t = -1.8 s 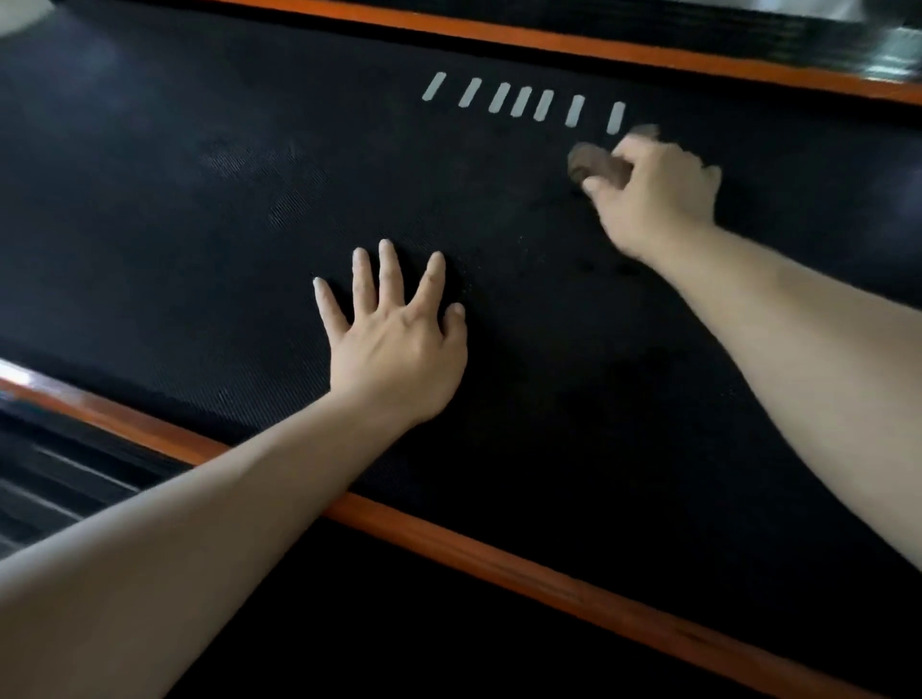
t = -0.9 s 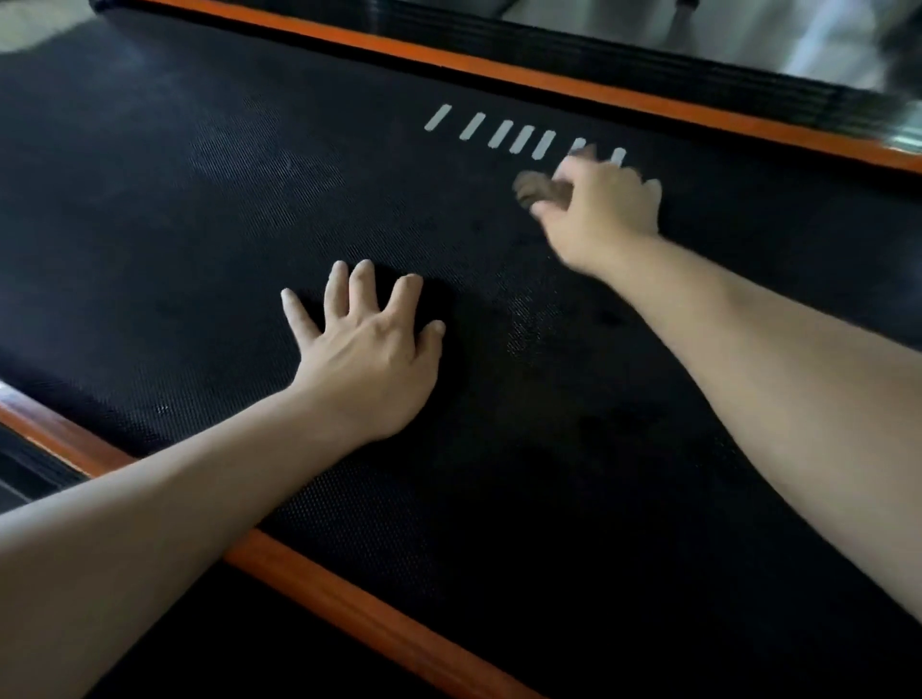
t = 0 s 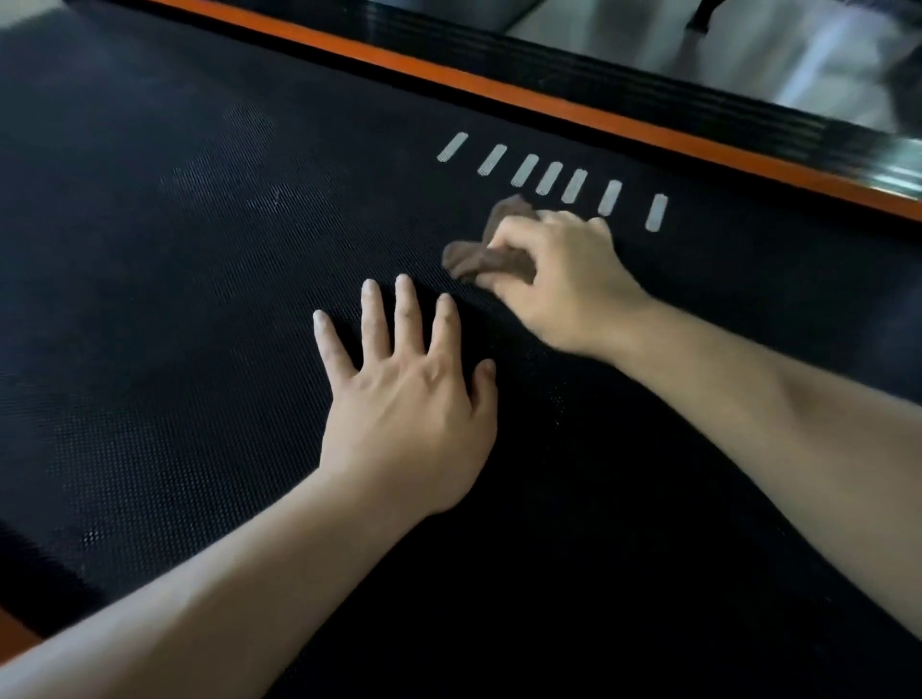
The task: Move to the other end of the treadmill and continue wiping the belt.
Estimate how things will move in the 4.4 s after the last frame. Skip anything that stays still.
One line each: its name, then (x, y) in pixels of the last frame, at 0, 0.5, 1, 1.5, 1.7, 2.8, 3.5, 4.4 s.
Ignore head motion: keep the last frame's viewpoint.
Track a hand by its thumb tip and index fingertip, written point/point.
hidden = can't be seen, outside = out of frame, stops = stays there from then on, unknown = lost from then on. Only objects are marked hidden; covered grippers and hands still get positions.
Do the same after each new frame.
brown towel: (493, 257) (527, 171) (639, 173) (662, 193) (666, 222) (637, 422) (761, 307) (785, 225)
left hand: (486, 355)/(440, 286) (484, 353)/(441, 285) (483, 350)/(438, 286) (482, 352)/(437, 289) (485, 353)/(440, 288) (489, 361)/(471, 301) (623, 355)/(603, 305) (646, 361)/(622, 293)
right hand: (480, 266)/(504, 264) (516, 178)/(539, 177) (623, 172)/(639, 183) (640, 202)/(659, 210) (640, 238)/(666, 245) (613, 438)/(633, 438) (728, 321)/(744, 319) (772, 233)/(791, 239)

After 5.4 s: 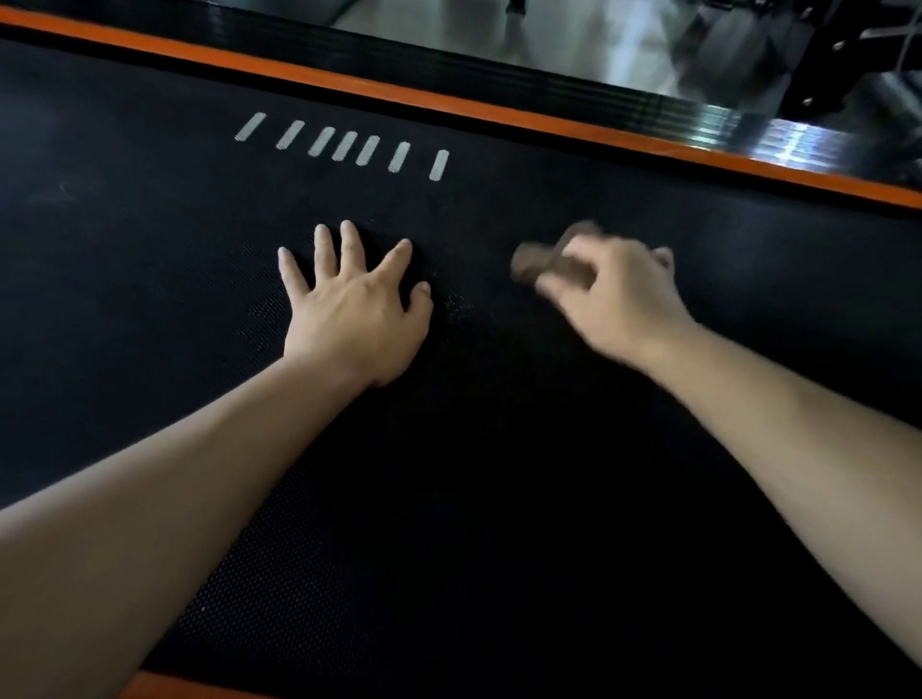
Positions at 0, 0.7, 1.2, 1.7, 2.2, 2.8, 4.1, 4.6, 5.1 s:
brown towel: (555, 262) (492, 435) (413, 401) (310, 341) (250, 339) (510, 361) (641, 209) (668, 224) (619, 320)
left hand: (422, 285)/(404, 243) (396, 372)/(394, 308) (180, 416)/(194, 320) (166, 385)/(159, 309) (148, 374)/(156, 308) (419, 305)/(426, 254) (559, 301)/(522, 246) (558, 302)/(519, 256) (526, 402)/(507, 327)
right hand: (537, 273)/(554, 272) (474, 465)/(489, 451) (396, 415)/(417, 392) (279, 358)/(314, 349) (232, 354)/(261, 339) (494, 377)/(507, 370) (625, 218)/(640, 218) (650, 225)/(665, 232) (607, 328)/(626, 320)

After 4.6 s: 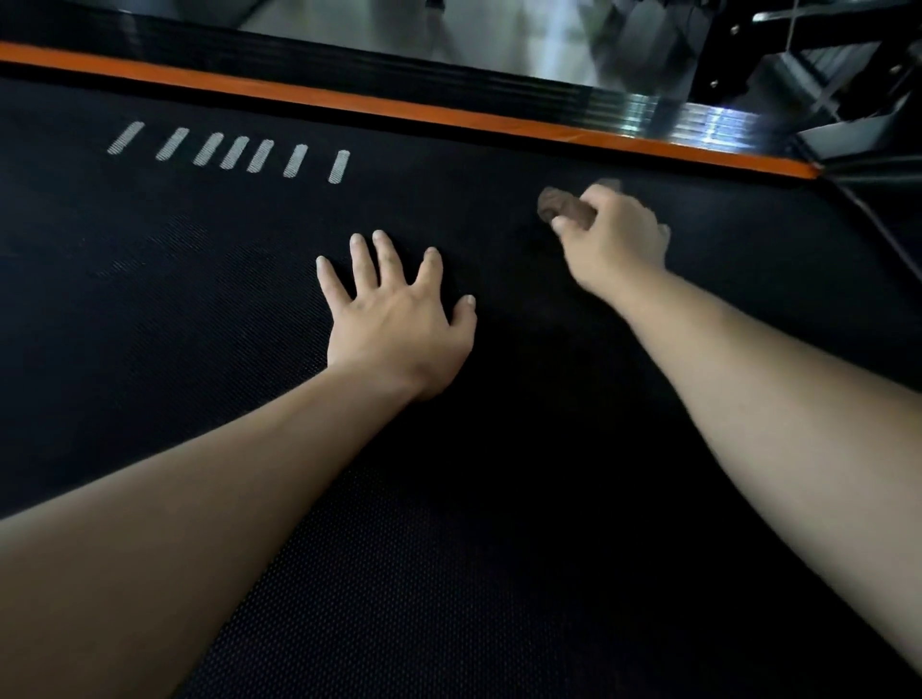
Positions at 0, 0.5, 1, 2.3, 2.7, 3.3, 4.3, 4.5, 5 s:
brown towel: (571, 209) (525, 309) (518, 467) (626, 302) (585, 207) (677, 161) (669, 290) (715, 277) (720, 432)
left hand: (465, 297)/(426, 252) (430, 403)/(411, 328) (416, 404)/(404, 335) (549, 302)/(526, 252) (558, 302)/(529, 251) (558, 299)/(531, 249) (565, 307)/(531, 253) (579, 328)/(545, 277) (619, 391)/(591, 323)
right hand: (553, 211)/(569, 217) (513, 318)/(533, 308) (500, 489)/(511, 461) (611, 319)/(621, 316) (571, 211)/(585, 213) (667, 161)/(681, 163) (647, 304)/(665, 301) (695, 279)/(715, 281) (707, 429)/(703, 426)

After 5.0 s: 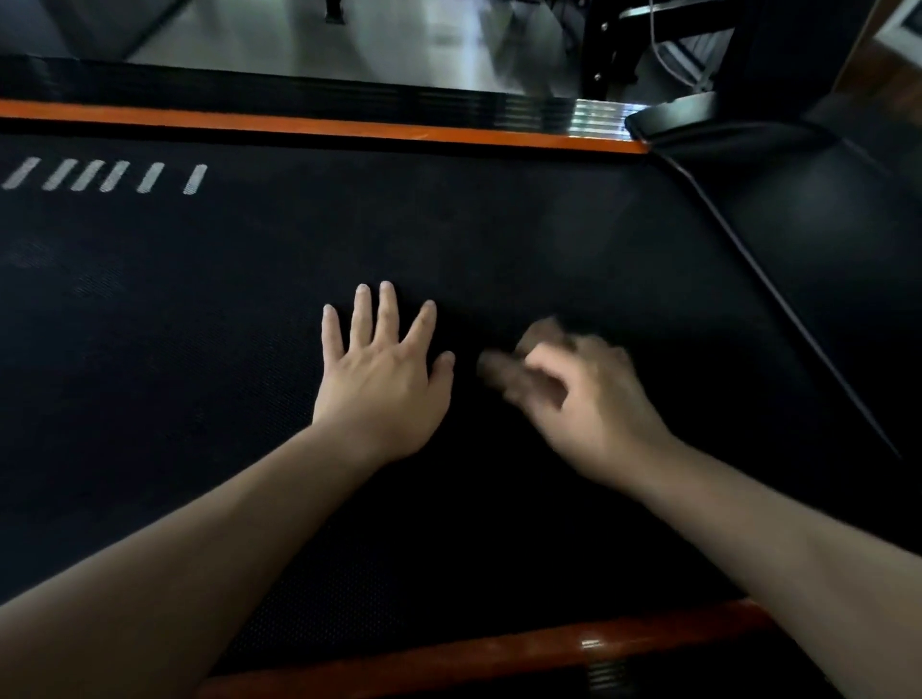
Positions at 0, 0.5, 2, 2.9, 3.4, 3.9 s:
brown towel: (524, 372) (564, 403) (549, 165) (602, 199) (627, 228) (700, 247)
left hand: (447, 350)/(427, 295) (448, 349)/(425, 297) (499, 297)/(474, 250) (497, 297)/(472, 252) stops
right hand: (503, 368)/(521, 370) (545, 425)/(552, 415) (540, 168)/(552, 167) (592, 206)/(609, 209) (620, 236)/(640, 236) (690, 249)/(706, 256)

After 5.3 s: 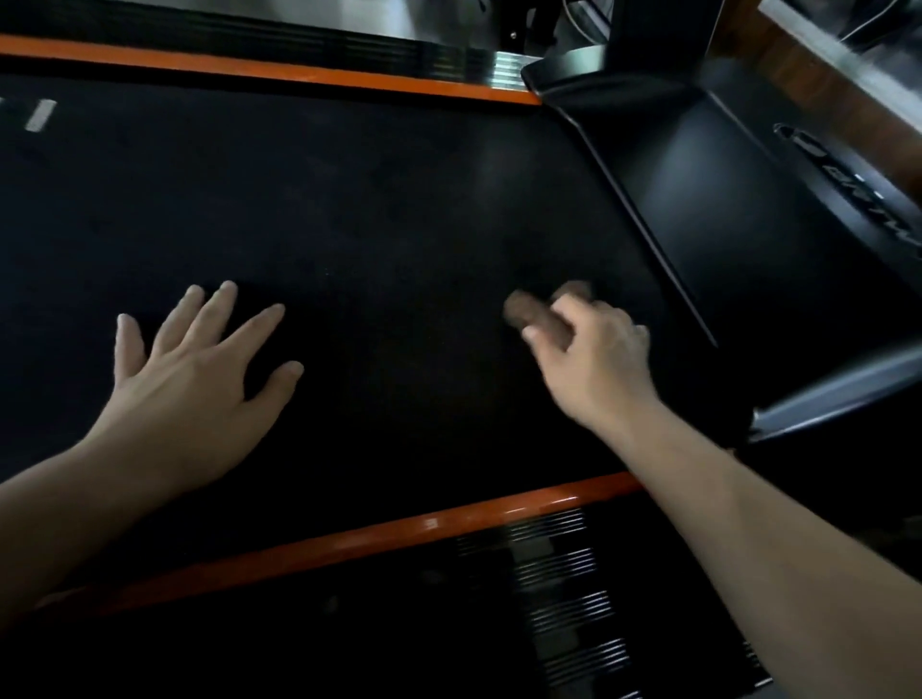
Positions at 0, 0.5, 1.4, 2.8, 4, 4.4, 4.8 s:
brown towel: (545, 317) (639, 322) (524, 408) (69, 477) outside outside outside
left hand: (292, 360)/(274, 299) (283, 372)/(265, 310) (278, 368)/(270, 316) outside outside outside outside
right hand: (531, 324)/(551, 317) (623, 331)/(646, 326) (503, 432)/(520, 434) (48, 496)/(76, 491) outside outside outside

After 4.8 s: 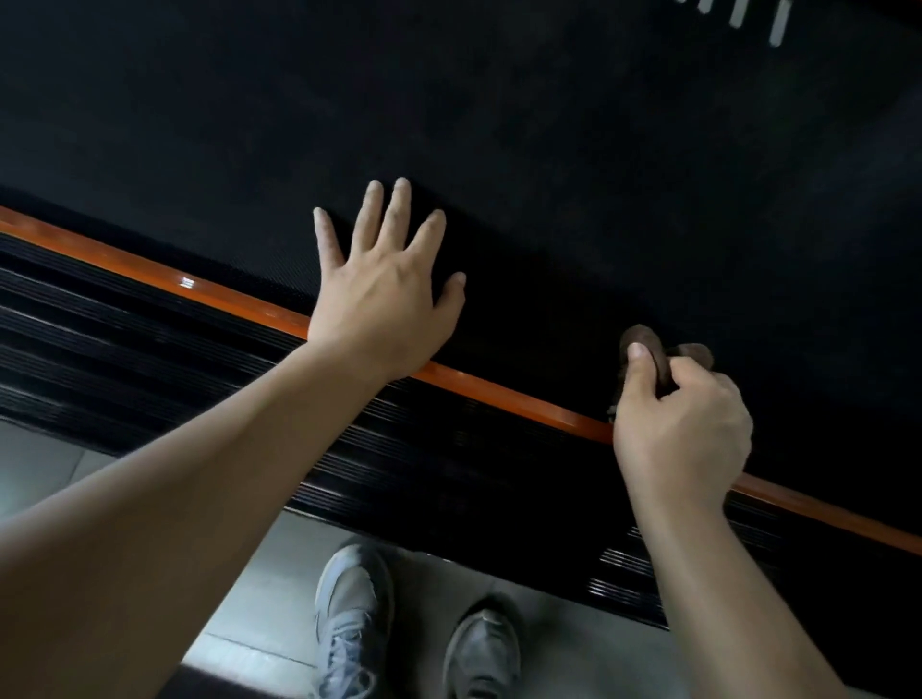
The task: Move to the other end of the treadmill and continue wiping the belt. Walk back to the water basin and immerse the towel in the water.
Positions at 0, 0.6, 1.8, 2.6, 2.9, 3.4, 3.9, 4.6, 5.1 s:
brown towel: (657, 365) (322, 229) outside outside hidden hidden hidden hidden hidden
left hand: (459, 271)/(433, 209) (134, 143)/(116, 60) outside outside unknown
right hand: (644, 350)/(645, 394) (305, 220)/(319, 271) outside outside unknown

